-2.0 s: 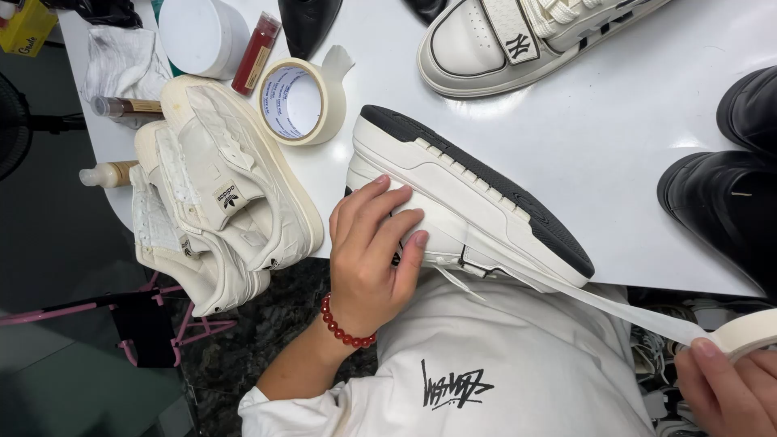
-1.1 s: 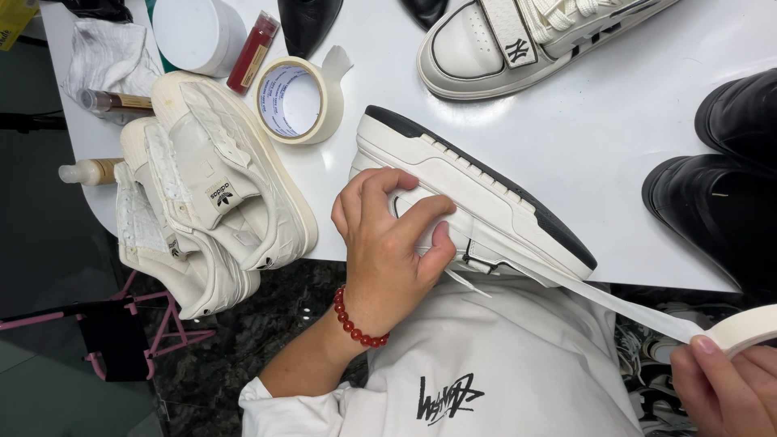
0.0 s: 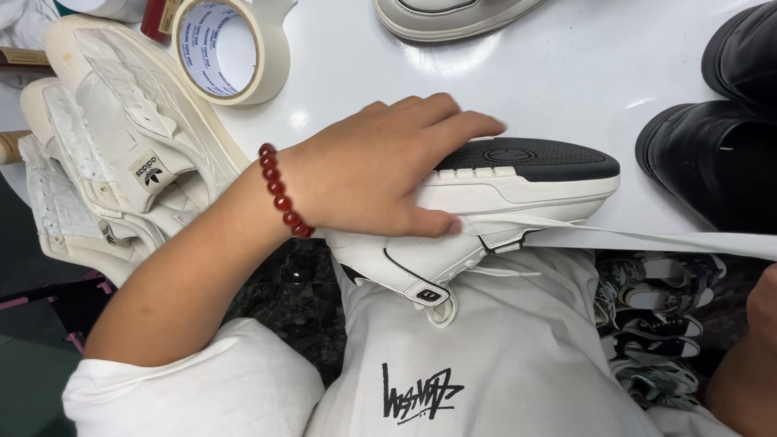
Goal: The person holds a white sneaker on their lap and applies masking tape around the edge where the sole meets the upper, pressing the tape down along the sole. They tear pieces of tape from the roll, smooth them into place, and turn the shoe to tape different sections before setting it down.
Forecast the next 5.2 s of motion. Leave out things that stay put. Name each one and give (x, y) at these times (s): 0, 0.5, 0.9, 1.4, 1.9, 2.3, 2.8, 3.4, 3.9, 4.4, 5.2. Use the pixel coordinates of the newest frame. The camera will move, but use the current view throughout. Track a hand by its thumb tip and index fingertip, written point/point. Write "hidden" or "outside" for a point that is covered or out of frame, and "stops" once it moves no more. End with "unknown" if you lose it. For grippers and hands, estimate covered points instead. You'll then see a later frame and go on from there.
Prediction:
white sneaker with black sole: (467, 212) (446, 254) (423, 328) (473, 336) (471, 333) (468, 320) (479, 312) (483, 303) stops
narrow masking tape roll with orange core: (774, 182) outside (685, 33) (593, 35) (608, 70) (552, 182) (571, 173) (568, 156) stops
left hand: (452, 229)/(496, 127) (459, 277)/(557, 155) (452, 314)/(450, 151) (485, 281)/(460, 134) (481, 272)/(457, 147) (479, 262)/(437, 138) (485, 270)/(438, 143) (485, 281)/(436, 133) (488, 283)/(434, 140) (484, 282)/(436, 143) (473, 298)/(437, 148)
right hand: (768, 258)/outside (759, 179)/(747, 149) (622, 106)/(646, 94) (563, 162)/(592, 142) (545, 204)/(539, 168) (520, 267)/(565, 110) (523, 281)/(612, 106) (519, 267)/(552, 129) (520, 265)/(557, 130) (520, 270)/(595, 128) (525, 279)/(607, 123)

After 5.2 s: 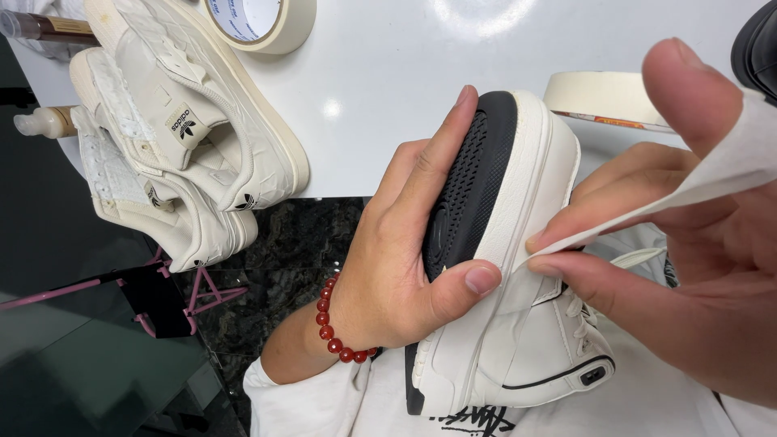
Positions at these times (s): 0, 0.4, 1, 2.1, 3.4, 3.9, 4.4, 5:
white sneaker with black sole: (504, 279) (503, 280) (515, 301) (503, 343) (553, 230) (560, 252) (555, 255) (556, 267)
narrow masking tape roll with orange core: (613, 102) (643, 89) (685, 95) (645, 106) outside outside outside outside
left hand: (484, 275)/(450, 107) (492, 275)/(443, 109) (506, 289)/(449, 117) (501, 284)/(460, 130) (544, 176)/(558, 162) (538, 186)/(552, 154) (559, 191)/(568, 167) (671, 139)/(679, 106)
right hand: (557, 260)/(663, 44) (545, 252)/(669, 57) (551, 261)/(650, 68) (582, 249)/(601, 70) (705, 91)/(705, 53) outside outside outside

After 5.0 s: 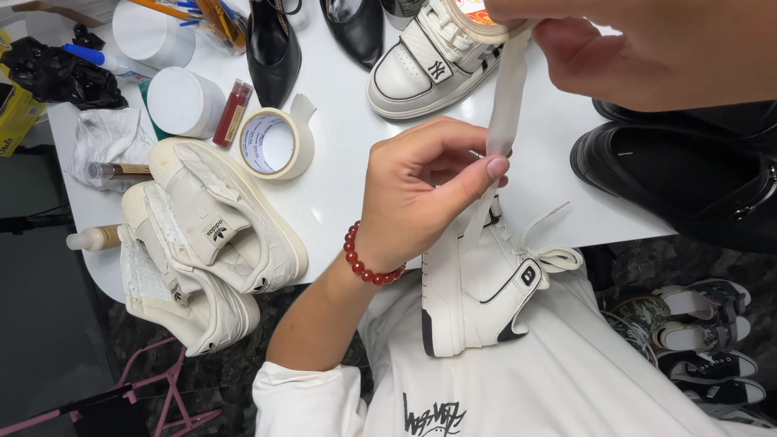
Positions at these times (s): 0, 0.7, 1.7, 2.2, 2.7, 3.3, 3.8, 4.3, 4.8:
narrow masking tape roll with orange core: (488, 15) (508, 27) (491, 22) (476, 26) (493, 21) (429, 6) (406, 83) stops
left hand: (498, 169)/(499, 155) (490, 171)/(497, 142) (464, 181)/(466, 163) (472, 191)/(458, 176) (473, 195)/(461, 173) (449, 140)/(455, 136) (456, 139)/(458, 141) (461, 148)/(464, 149) (454, 142)/(452, 143)
right hand: (535, 41)/(498, 22) (547, 68)/(534, 51) (537, 62)/(491, 37) (551, 55)/(507, 37) (564, 46)/(534, 40) (439, 26)/outside (475, 161)/(464, 145) (486, 151)/(475, 151) (481, 144)/(473, 145)

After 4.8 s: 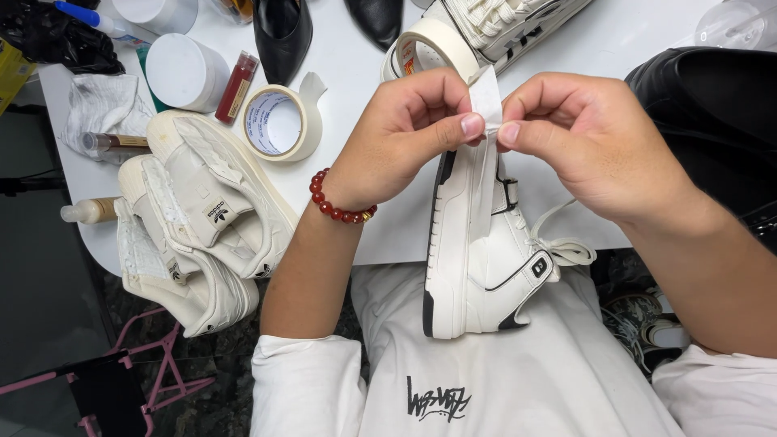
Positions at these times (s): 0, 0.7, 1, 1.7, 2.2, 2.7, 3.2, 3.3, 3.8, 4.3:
narrow masking tape roll with orange core: (435, 55) (435, 55) (435, 55) (497, 73) (495, 60) (496, 83) (513, 84) (516, 90) (517, 80) hidden
left hand: (477, 124)/(473, 126) (478, 140)/(473, 135) (476, 147)/(471, 139) (482, 153)/(475, 150) (484, 147)/(470, 144) (482, 159)/(474, 149) (486, 153)/(483, 139) (483, 154)/(481, 136) (490, 146)/(477, 131) (491, 150)/(476, 127)
right hand: (504, 129)/(495, 130) (499, 152)/(512, 126) (500, 153)/(520, 123) (520, 137)/(513, 132) (517, 138)/(509, 133) (519, 151)/(515, 140) (509, 149)/(506, 118) (510, 154)/(507, 123) (517, 139)/(511, 104) (515, 135)/(518, 107)

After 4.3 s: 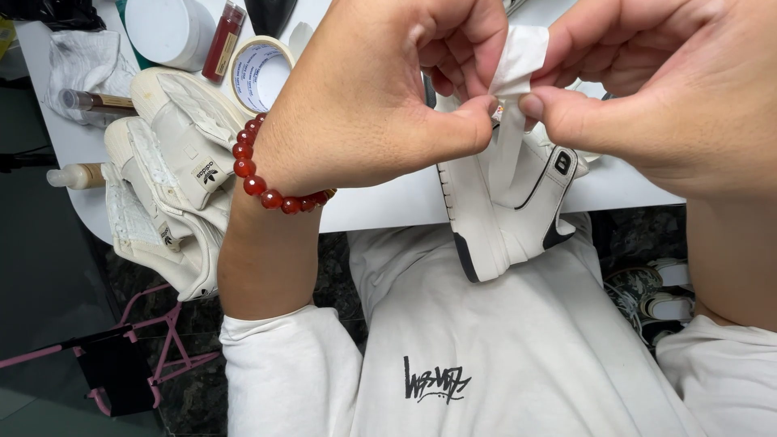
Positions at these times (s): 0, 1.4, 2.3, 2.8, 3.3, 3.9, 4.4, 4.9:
narrow masking tape roll with orange core: hidden hidden (491, 90) (479, 56) (428, 60) (362, 87) (355, 88) (341, 73)
torn strip of masking tape: hidden hidden hidden (539, 116) (525, 114) (512, 139) (505, 143) (516, 149)
left hand: (503, 111)/(486, 83) (484, 63)/(480, 40) (489, 71)/(487, 37) (435, 33)/(441, 28) (401, 17)/(406, 5) (351, 80)/(351, 80) (327, 100)/(329, 93) (298, 68)/(284, 59)
right hand: (530, 93)/(536, 60) (523, 88)/(548, 34) (531, 86)/(554, 38) (552, 87)/(579, 54) (541, 80)/(560, 22) (515, 108)/(515, 9) (515, 112)/(510, 28) (525, 120)/(519, 17)

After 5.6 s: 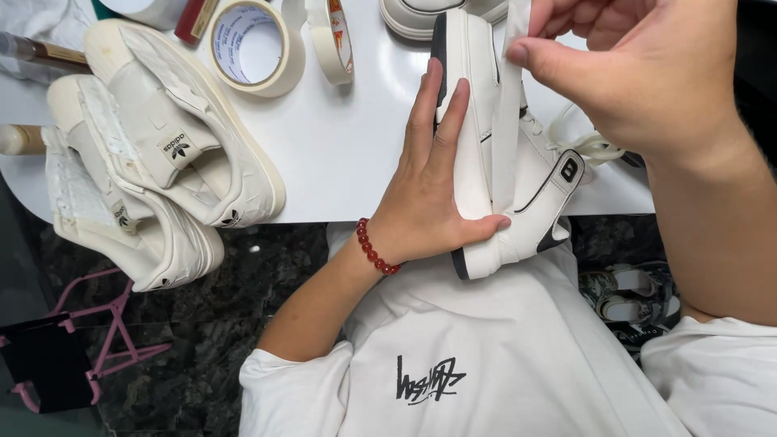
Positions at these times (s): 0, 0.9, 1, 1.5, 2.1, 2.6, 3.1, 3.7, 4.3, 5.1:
torn strip of masking tape: (509, 103) (476, 96) (475, 96) (469, 93) (484, 82) (529, 86) (513, 72) (507, 70) (506, 79) (502, 81)
left hand: (508, 224)/(460, 87) (481, 206)/(441, 95) (481, 204)/(436, 89) (474, 189)/(422, 89) (494, 123)/(473, 96) (520, 88)/(505, 93) (510, 75)/(500, 86) (507, 77)/(484, 89) (507, 89)/(474, 84) (500, 91)/(472, 89)
right hand: (532, 58)/(553, 23) (482, 49)/(498, 21) (491, 56)/(506, 22) (481, 54)/(499, 7) (508, 65)/outside (498, 193)/(509, 164) (489, 178)/(517, 109) (486, 188)/(517, 87) (496, 194)/(519, 104) (485, 186)/(515, 97)

